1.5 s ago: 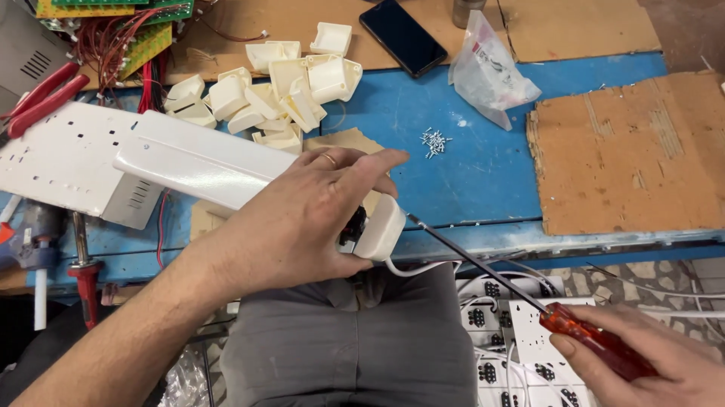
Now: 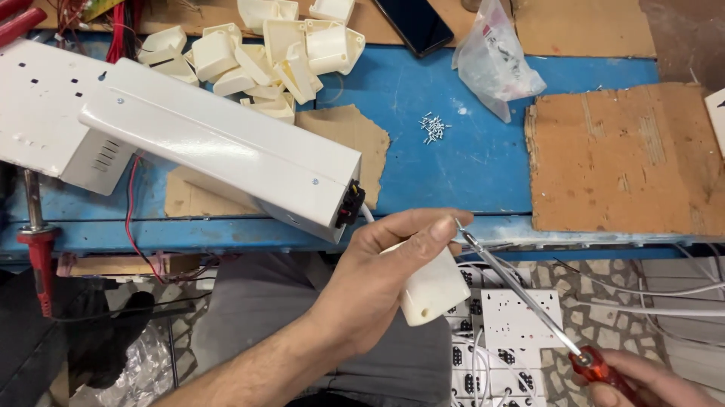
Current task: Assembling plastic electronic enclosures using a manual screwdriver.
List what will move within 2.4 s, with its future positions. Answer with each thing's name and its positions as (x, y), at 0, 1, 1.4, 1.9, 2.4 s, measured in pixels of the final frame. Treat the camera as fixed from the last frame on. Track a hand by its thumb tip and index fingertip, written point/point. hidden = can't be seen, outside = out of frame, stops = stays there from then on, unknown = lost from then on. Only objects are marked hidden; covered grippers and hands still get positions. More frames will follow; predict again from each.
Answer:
red-handled screwdriver: (553, 328) (542, 247) (540, 230) (535, 239) (584, 312)
cream plastic end cover: (432, 285) (461, 292) (479, 325) (457, 305) (404, 226)
left hand: (439, 227)/(464, 226) (447, 254)/(456, 221) (493, 370)/(496, 271) (431, 350)/(478, 233) (383, 252)/(449, 146)
right hand: (598, 386)/(587, 367) (514, 340)/(519, 313) (505, 314)/(494, 313) (532, 318)/(504, 311) (607, 375)/(621, 336)

